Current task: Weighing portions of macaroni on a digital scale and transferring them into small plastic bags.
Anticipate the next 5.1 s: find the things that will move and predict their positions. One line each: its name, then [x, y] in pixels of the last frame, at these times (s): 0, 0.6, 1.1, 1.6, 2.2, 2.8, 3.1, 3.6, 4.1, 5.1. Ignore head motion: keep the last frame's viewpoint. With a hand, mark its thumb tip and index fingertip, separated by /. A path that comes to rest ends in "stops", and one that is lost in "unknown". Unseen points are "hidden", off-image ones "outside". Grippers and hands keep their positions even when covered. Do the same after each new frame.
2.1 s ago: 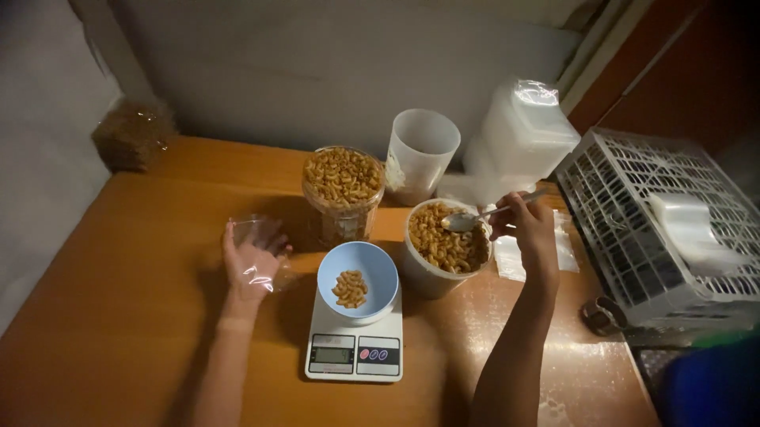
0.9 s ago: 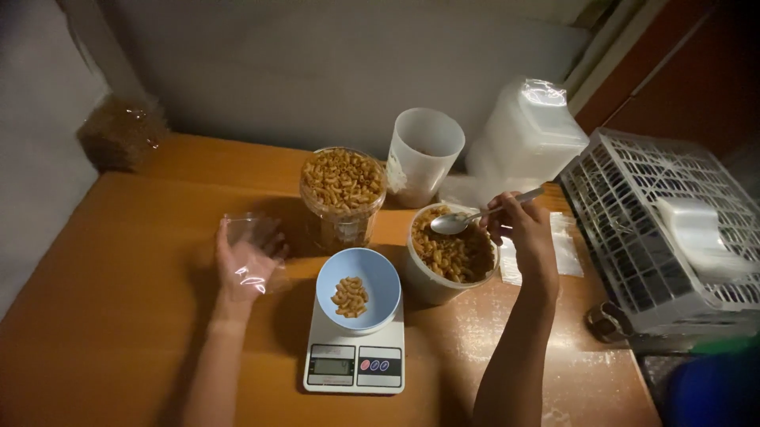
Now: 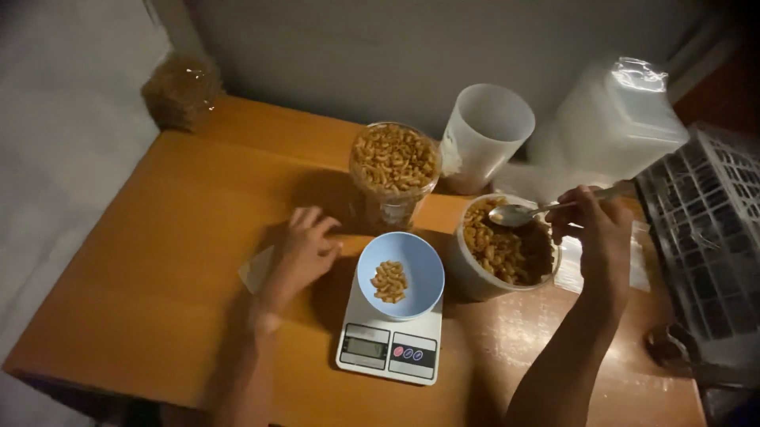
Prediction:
metal spoon: [540, 209] [556, 210] [589, 216] [568, 212] [557, 211] [555, 210] [559, 205] [543, 212] [555, 206] [545, 213]
small clear plastic bag: [261, 270] [261, 270] [261, 270] [280, 290] [287, 216] [280, 219] [293, 234] stops
left hand: [336, 249]/[342, 234] [319, 317]/[330, 296] [384, 281]/[381, 260] [316, 301]/[303, 243] [273, 199]/[298, 191] [258, 200]/[293, 190] [272, 200]/[299, 191] stops
right hand: [578, 186]/[560, 203] [593, 187]/[572, 206] [628, 197]/[603, 218] [591, 198]/[570, 211] [590, 193]/[569, 205] [591, 192]/[569, 204] [598, 189]/[576, 200] [576, 192]/[555, 204] [591, 189]/[568, 200] [572, 193]/[551, 205]

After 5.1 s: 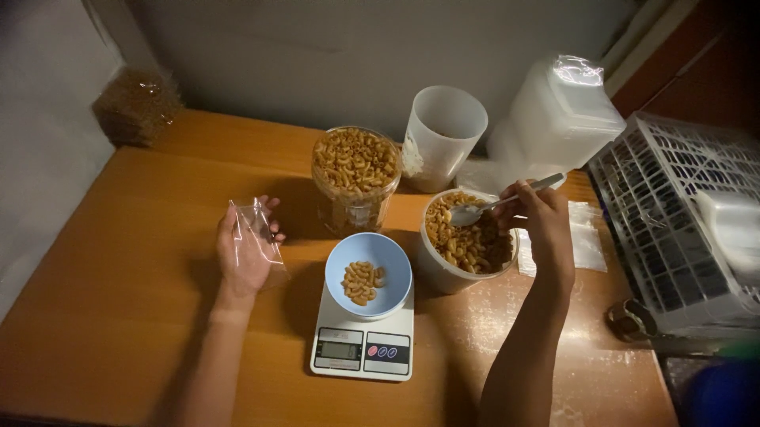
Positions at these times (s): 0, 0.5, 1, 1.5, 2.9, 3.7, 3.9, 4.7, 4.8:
metal spoon: [498, 203] [508, 195] [489, 202] [500, 198] [486, 216] [484, 201] stops
right hand: [520, 182]/[502, 195] [533, 175]/[517, 190] [513, 181]/[499, 193] [529, 174]/[513, 190] [504, 186]/[491, 202] [502, 176]/[484, 195] [498, 177]/[481, 198] [497, 176]/[478, 197] [507, 174]/[487, 193]

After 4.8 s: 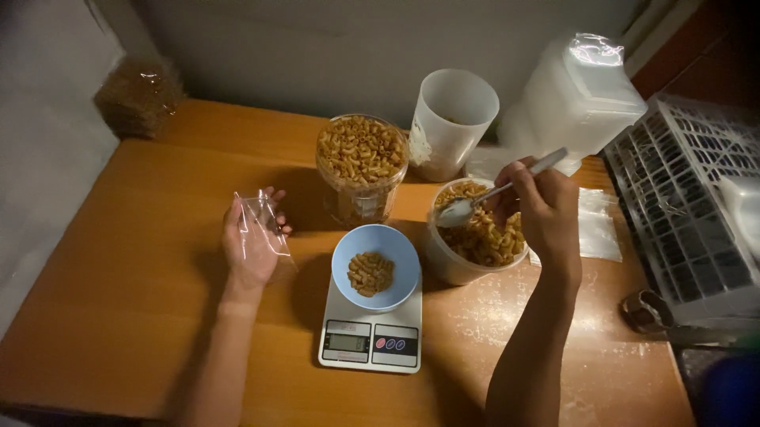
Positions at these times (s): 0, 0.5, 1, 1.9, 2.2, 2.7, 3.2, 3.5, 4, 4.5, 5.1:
metal spoon: [493, 192] [518, 193] [504, 195] [511, 185] [500, 195] [504, 191] [527, 185] [511, 191] [507, 192] [506, 191] [515, 189]
right hand: [521, 164]/[499, 184] [543, 163]/[521, 186] [522, 171]/[505, 187] [538, 159]/[518, 178] [522, 170]/[505, 185] [529, 163]/[510, 181] [552, 161]/[530, 180] [536, 169]/[518, 183] [529, 170]/[512, 185] [540, 163]/[518, 180] [538, 166]/[519, 182]

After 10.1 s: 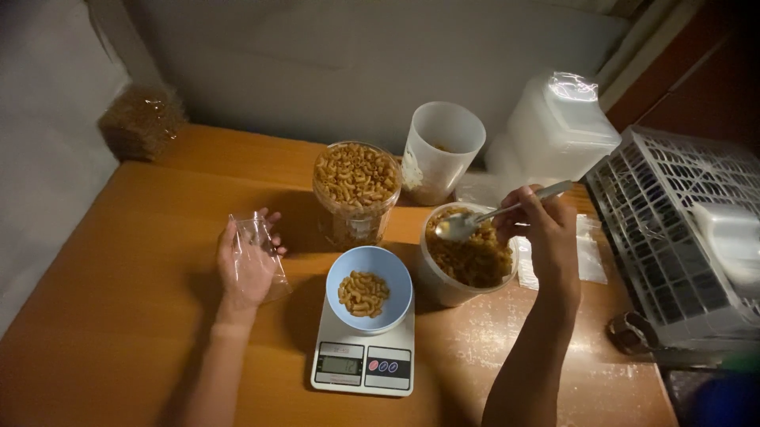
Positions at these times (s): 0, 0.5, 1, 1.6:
metal spoon: [493, 213] [490, 213] [502, 213] [508, 211]

